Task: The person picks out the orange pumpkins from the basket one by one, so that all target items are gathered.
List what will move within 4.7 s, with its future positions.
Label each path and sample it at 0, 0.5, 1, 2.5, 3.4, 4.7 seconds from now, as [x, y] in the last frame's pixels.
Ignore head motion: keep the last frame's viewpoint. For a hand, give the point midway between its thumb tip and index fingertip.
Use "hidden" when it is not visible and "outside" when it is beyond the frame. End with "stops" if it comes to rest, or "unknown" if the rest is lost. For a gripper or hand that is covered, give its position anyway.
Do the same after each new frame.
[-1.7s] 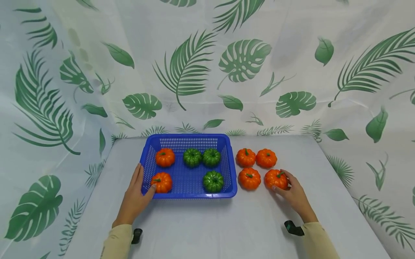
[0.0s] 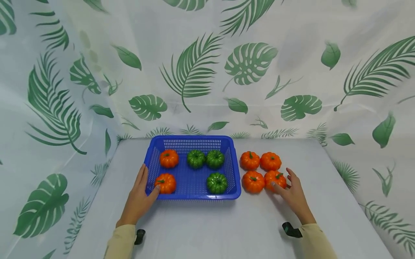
orange pumpkin: [165, 183] [165, 183] [165, 183] [165, 183] [164, 183] [184, 167]
right hand: [285, 175] [285, 162] [272, 150] [192, 156] [171, 179] [189, 166]

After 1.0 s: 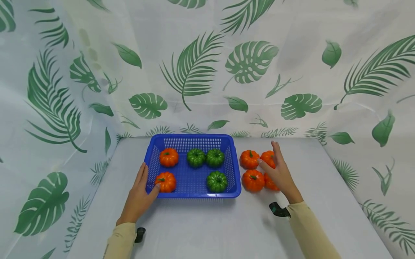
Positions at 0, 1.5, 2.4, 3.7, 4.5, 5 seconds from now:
orange pumpkin: [165, 182] [165, 182] [164, 182] [184, 165] [225, 154] [259, 150]
right hand: [272, 149] [193, 155] [171, 178] [190, 164] [231, 151] [264, 147]

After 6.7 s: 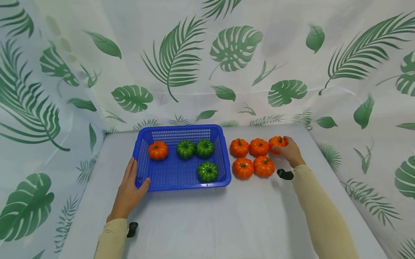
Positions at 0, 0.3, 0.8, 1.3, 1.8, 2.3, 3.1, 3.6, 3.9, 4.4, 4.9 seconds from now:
orange pumpkin: [158, 150] [158, 150] [158, 150] [158, 150] [158, 150] [158, 150] [156, 150] [157, 151] [157, 149] [169, 143] [197, 140]
right hand: [286, 142] [286, 140] [276, 121] [236, 116] [201, 123] [175, 135] [166, 147] [166, 148] [165, 145] [176, 140] [205, 138]

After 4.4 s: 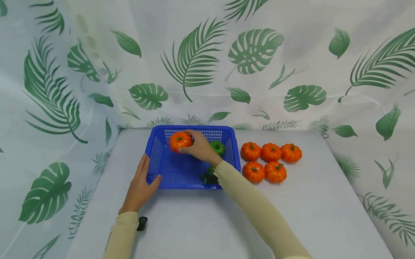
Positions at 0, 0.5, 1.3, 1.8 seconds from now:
orange pumpkin: [181, 142] [210, 141] [260, 147] [282, 156]
right hand: [188, 140] [217, 139] [269, 145] [291, 154]

